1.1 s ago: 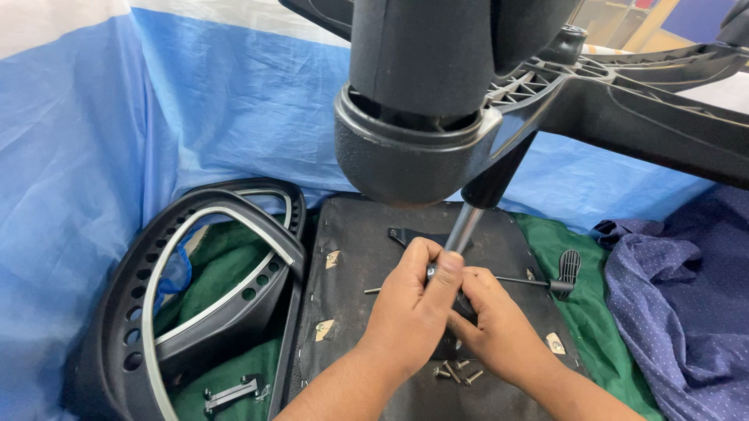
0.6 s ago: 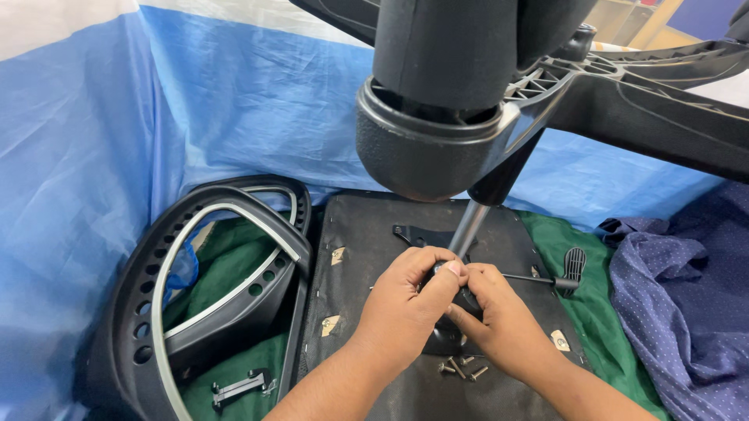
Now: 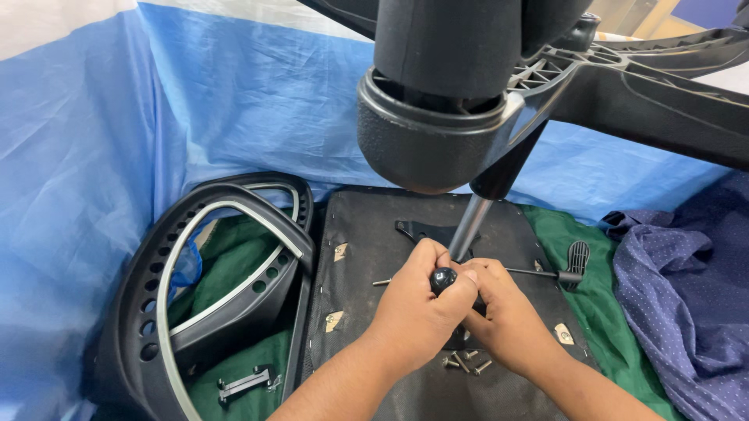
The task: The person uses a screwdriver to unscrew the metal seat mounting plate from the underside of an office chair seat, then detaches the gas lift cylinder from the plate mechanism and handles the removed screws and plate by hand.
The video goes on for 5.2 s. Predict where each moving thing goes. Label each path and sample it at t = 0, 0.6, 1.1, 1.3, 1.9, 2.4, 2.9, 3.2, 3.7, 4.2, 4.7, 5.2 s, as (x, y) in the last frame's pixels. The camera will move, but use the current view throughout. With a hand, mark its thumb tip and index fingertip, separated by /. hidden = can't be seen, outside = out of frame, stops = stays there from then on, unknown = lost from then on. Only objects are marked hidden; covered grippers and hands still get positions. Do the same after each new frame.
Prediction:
black-handled screwdriver: (444, 284) (441, 267) (444, 267) (446, 272) (434, 297) (429, 302) (428, 301) (430, 300) (426, 304) (427, 303) (432, 299) (431, 298)
left hand: (474, 272)/(455, 278) (465, 258)/(452, 259) (453, 270)/(452, 267) (446, 275)/(451, 264) (402, 358)/(401, 336) (402, 355)/(396, 346) (405, 354)/(394, 338) (405, 357)/(401, 328) (401, 357)/(394, 338) (400, 366)/(402, 333) (400, 369)/(400, 337) (397, 368)/(396, 341)
right hand: (454, 307)/(452, 276) (451, 304)/(452, 270) (497, 246)/(461, 248) (461, 266)/(450, 256) (446, 304)/(439, 269) (443, 300)/(440, 277) (445, 300)/(441, 275) (446, 296)/(444, 272) (435, 296)/(436, 273) (437, 300)/(438, 267) (454, 295)/(438, 261) (450, 299)/(441, 259)

